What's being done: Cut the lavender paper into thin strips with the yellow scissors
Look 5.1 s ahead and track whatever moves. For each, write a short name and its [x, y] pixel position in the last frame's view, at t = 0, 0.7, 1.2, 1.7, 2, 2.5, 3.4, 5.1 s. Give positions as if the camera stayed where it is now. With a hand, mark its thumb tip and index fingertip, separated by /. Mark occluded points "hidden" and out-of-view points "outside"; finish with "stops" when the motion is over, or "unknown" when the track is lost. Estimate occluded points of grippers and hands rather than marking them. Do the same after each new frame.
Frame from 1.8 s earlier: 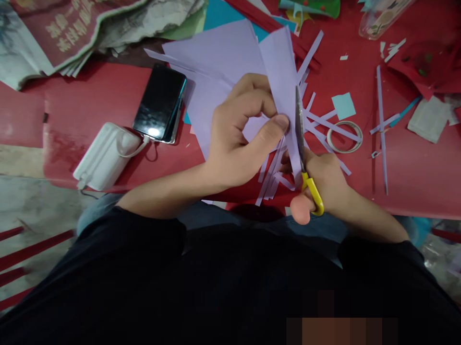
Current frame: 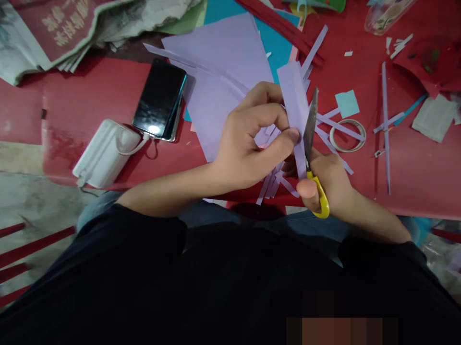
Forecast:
yellow-handled scissors: [308, 165] [309, 163] [307, 158] [306, 162] [308, 161] [309, 163] [306, 161] [300, 155]
wide lavender paper strip: [296, 117] [296, 113] [294, 114] [295, 118] [299, 127] [299, 126] [294, 134] hidden
left hand: [298, 131]/[285, 143] [302, 149]/[286, 142] [292, 132]/[280, 134] [299, 116]/[280, 132] [302, 160]/[288, 146] [302, 159]/[294, 145] [304, 128]/[278, 138] unknown
right hand: [298, 192]/[281, 156] [293, 186]/[283, 163] [295, 187]/[285, 163] [287, 222]/[278, 155] [285, 214]/[283, 150] [289, 192]/[283, 152] [291, 195]/[287, 167] [293, 183]/[303, 174]

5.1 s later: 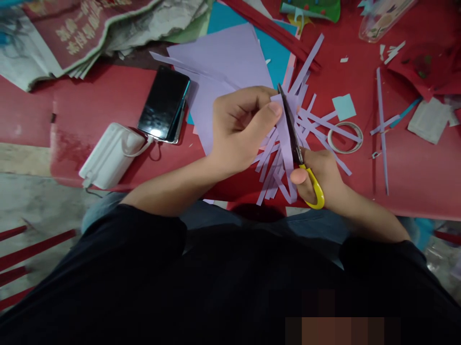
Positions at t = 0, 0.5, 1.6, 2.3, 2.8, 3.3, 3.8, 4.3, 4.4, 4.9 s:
yellow-handled scissors: [298, 155] [350, 114] [446, 83] [449, 77] [399, 89] [385, 91] [377, 92] [339, 116] stops
wide lavender paper strip: hidden [279, 137] [273, 167] hidden hidden hidden hidden hidden hidden hidden
long narrow lavender paper strip: [203, 75] [203, 75] [203, 75] [203, 75] [203, 75] [214, 84] [213, 94] [273, 105] [276, 111] [286, 115]
right hand: [291, 181]/[302, 175] [359, 117]/[315, 135] outside/[379, 98] outside/[381, 97] [392, 79]/[352, 108] [371, 83]/[343, 109] [348, 96]/[340, 102] unknown

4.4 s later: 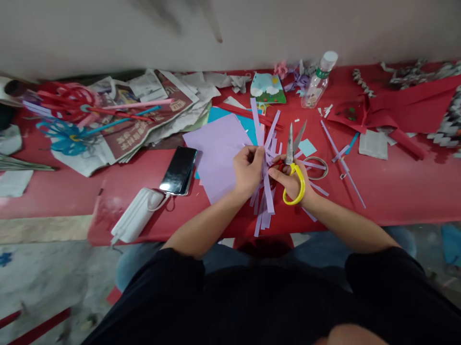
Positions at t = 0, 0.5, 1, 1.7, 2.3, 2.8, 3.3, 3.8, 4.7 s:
yellow-handled scissors: [291, 161] [295, 159] [297, 160] [295, 160] [290, 165] [281, 174] stops
long narrow lavender paper strip: [261, 155] [270, 154] [260, 146] [250, 136] [236, 119] [246, 122] [252, 125] [252, 135] [260, 137]
left hand: [261, 146]/[262, 155] [276, 157]/[271, 166] [271, 150]/[264, 165] [262, 142]/[255, 157] [252, 135]/[248, 152] [265, 143]/[257, 159] [266, 149]/[260, 163] [252, 138]/[250, 154] [265, 151]/[261, 165]
right hand: [264, 170]/[273, 163] [269, 170]/[279, 160] [273, 171]/[279, 161] [277, 167]/[278, 166] [272, 172]/[276, 169] [269, 186]/[272, 173] [267, 187]/[278, 182] [266, 193]/[270, 183] [276, 187]/[277, 182]

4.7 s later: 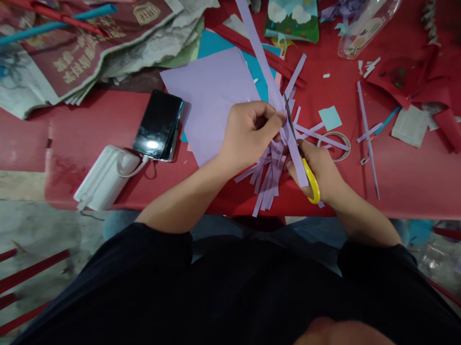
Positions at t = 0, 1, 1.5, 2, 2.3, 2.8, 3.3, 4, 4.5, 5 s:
yellow-handled scissors: [299, 151] [301, 151] [302, 151] [302, 150] [302, 151] [305, 148] [319, 141] [317, 143] [306, 150] [302, 155]
long narrow lavender paper strip: [274, 94] [279, 96] [278, 97] [277, 101] [276, 103] [277, 100] [295, 97] [304, 114] [289, 108] [290, 97]
left hand: [284, 113]/[276, 133] [291, 121]/[280, 139] [294, 121]/[280, 140] [296, 119]/[280, 138] [287, 120]/[279, 139] [283, 121]/[275, 138] [292, 136]/[285, 142] [313, 140]/[298, 148] [305, 115]/[281, 133] [298, 118]/[285, 137]

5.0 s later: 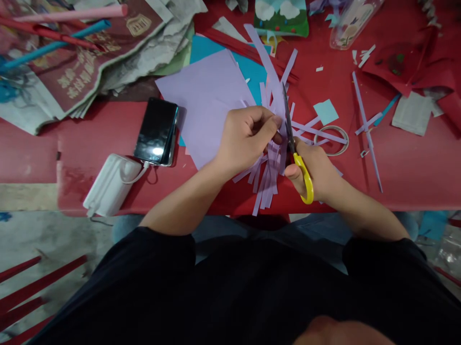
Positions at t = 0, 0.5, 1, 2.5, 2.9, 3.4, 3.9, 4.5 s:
long narrow lavender paper strip: [277, 94] [277, 106] [278, 105] [274, 104] [273, 103] [273, 109] [270, 118] [263, 101]
left hand: [287, 114]/[277, 134] [289, 113]/[275, 135] [284, 121]/[276, 141] [290, 124]/[274, 146] [291, 124]/[274, 146] [291, 122]/[272, 146] [271, 100]/[261, 130] [275, 101]/[258, 129]

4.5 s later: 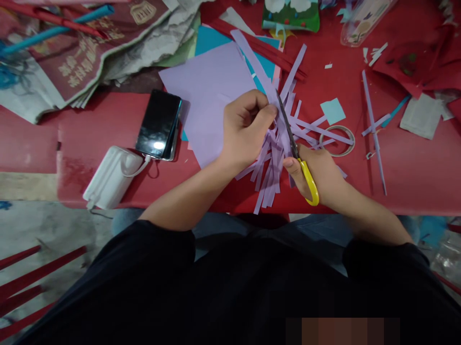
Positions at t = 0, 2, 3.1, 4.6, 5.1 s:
yellow-handled scissors: [296, 153] [303, 149] [297, 154] [299, 156] [307, 148]
long narrow lavender paper strip: [272, 96] [280, 88] [282, 96] [286, 99] [283, 95]
left hand: [285, 97]/[264, 125] [297, 105]/[278, 129] [296, 113]/[276, 136] [299, 120]/[277, 140] [298, 113]/[275, 137]
right hand: [279, 160]/[291, 166] [296, 182]/[286, 158] [275, 161]/[292, 155] [282, 173]/[287, 153] [284, 156]/[289, 153]

